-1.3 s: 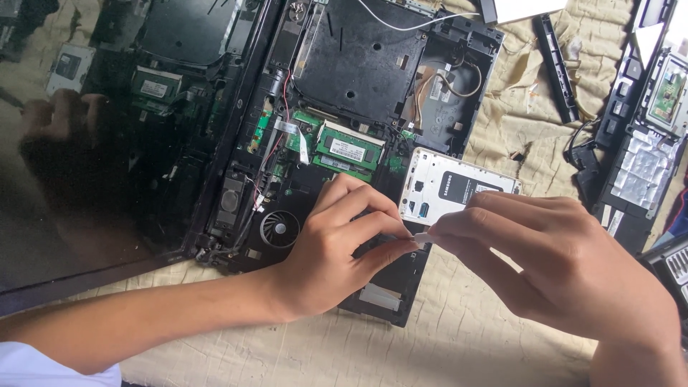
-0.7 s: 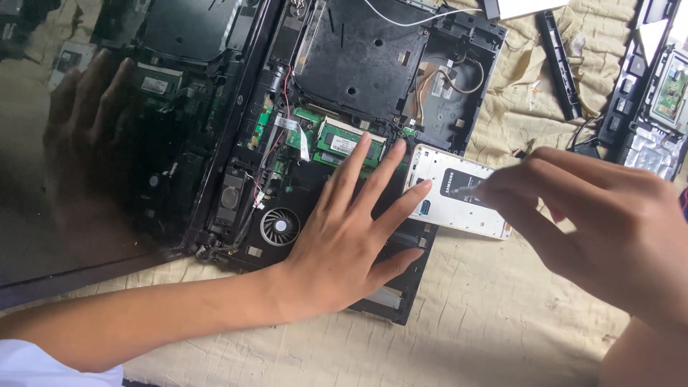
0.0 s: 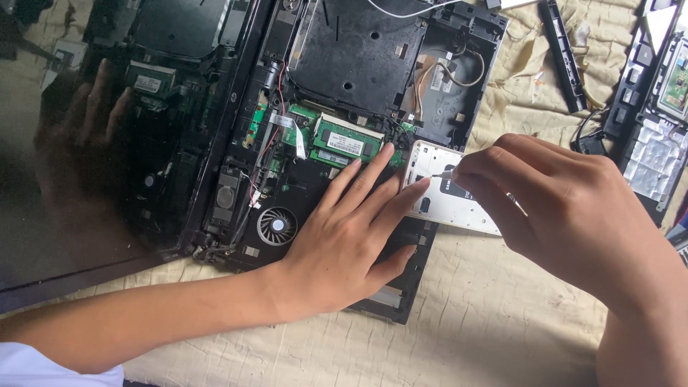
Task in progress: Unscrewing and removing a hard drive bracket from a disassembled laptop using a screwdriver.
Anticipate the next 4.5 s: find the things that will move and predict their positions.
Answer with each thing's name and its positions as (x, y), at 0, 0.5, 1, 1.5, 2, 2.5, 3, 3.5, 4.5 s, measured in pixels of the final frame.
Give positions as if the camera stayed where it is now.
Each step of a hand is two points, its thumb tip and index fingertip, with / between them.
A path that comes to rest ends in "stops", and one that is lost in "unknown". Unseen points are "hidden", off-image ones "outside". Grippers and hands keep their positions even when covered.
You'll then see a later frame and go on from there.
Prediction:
small silver screwdriver: (451, 175) (451, 173) (468, 178) (458, 180) (471, 182) (464, 185) (444, 183) (469, 186) (457, 184)
right hand: (465, 180)/(472, 182) (463, 179)/(473, 184) (456, 187)/(459, 162) (445, 183)/(448, 160) (466, 202)/(440, 159) (452, 197)/(449, 176) (448, 189)/(437, 168) (456, 203)/(456, 170) (460, 193)/(456, 181)

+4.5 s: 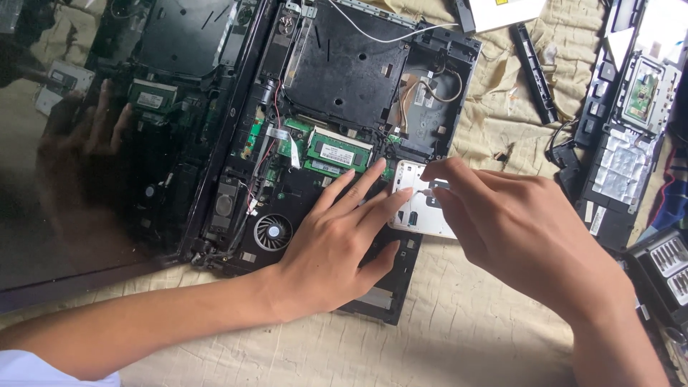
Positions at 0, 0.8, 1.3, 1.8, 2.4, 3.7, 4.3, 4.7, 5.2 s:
small silver screwdriver: (439, 189) (438, 190) (433, 194) (434, 181) (427, 174) (419, 183) (422, 188) (430, 190) (420, 193)
white Samsung phone with exposed battery: (446, 202) (443, 201) (442, 200) (448, 168) (450, 167) (449, 185) (449, 189) (451, 193) (450, 195)
right hand: (441, 198)/(438, 187) (439, 197)/(450, 199) (443, 215)/(441, 199) (423, 202)/(433, 177) (438, 158)/(449, 173) (426, 195)/(433, 207) (429, 198)/(446, 203) (438, 187)/(447, 201) (458, 203)/(428, 202)

